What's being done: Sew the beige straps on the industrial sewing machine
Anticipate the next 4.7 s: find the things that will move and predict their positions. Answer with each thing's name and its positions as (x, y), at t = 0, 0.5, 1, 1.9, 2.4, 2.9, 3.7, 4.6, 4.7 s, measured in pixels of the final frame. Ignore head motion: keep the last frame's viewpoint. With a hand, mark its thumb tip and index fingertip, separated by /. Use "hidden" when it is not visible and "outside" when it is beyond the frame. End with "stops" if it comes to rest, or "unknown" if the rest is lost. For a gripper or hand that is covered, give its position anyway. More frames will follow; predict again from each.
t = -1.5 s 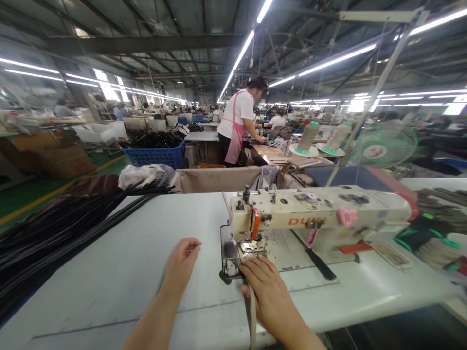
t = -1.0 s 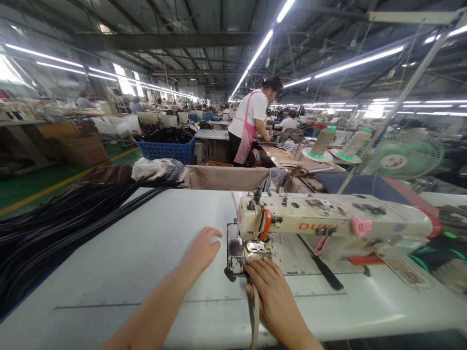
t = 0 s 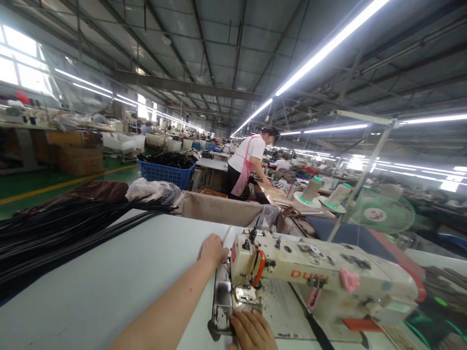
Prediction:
long beige strap: (235, 309) outside (237, 336) (212, 317) (212, 312) (214, 309) (218, 306) (232, 334) (232, 334)
stitched beige strap: (227, 233) (208, 236) (202, 260) (187, 281) (179, 285) (177, 286) (181, 282) hidden hidden
pink-handled thread snips: (314, 297) (314, 297) (314, 297) (219, 343) (188, 341) (192, 335) (185, 349) (229, 343) (234, 337)
left hand: (225, 248)/(224, 246) (207, 249)/(204, 247) (179, 299)/(185, 288) outside/(177, 340) outside outside outside (185, 324)/(194, 293) outside/(211, 318)
right hand: (234, 340)/(232, 317) (235, 341)/(229, 317) (306, 322)/(306, 316) (222, 347)/outside (191, 345)/outside (197, 338)/outside outside outside (239, 349)/outside

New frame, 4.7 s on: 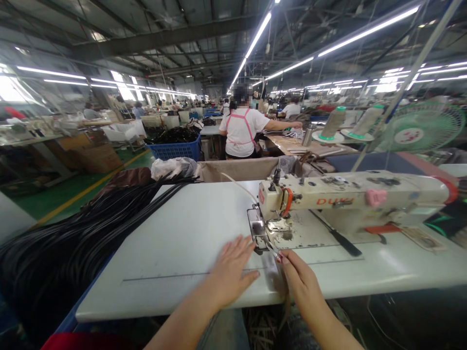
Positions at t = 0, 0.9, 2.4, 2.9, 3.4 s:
long beige strap: (271, 248) (271, 248) (286, 270) (286, 267) (288, 277)
pink-handled thread snips: (275, 251) (328, 229) (331, 215) stops
left hand: (257, 271)/(254, 244) (228, 225)/(218, 214) (270, 250)/(275, 248) stops
right hand: (282, 256)/(276, 263) (328, 223)/(326, 220) unknown

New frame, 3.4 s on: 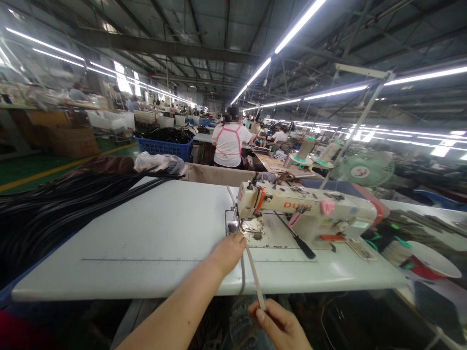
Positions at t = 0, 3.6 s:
long beige strap: (252, 265) (261, 261)

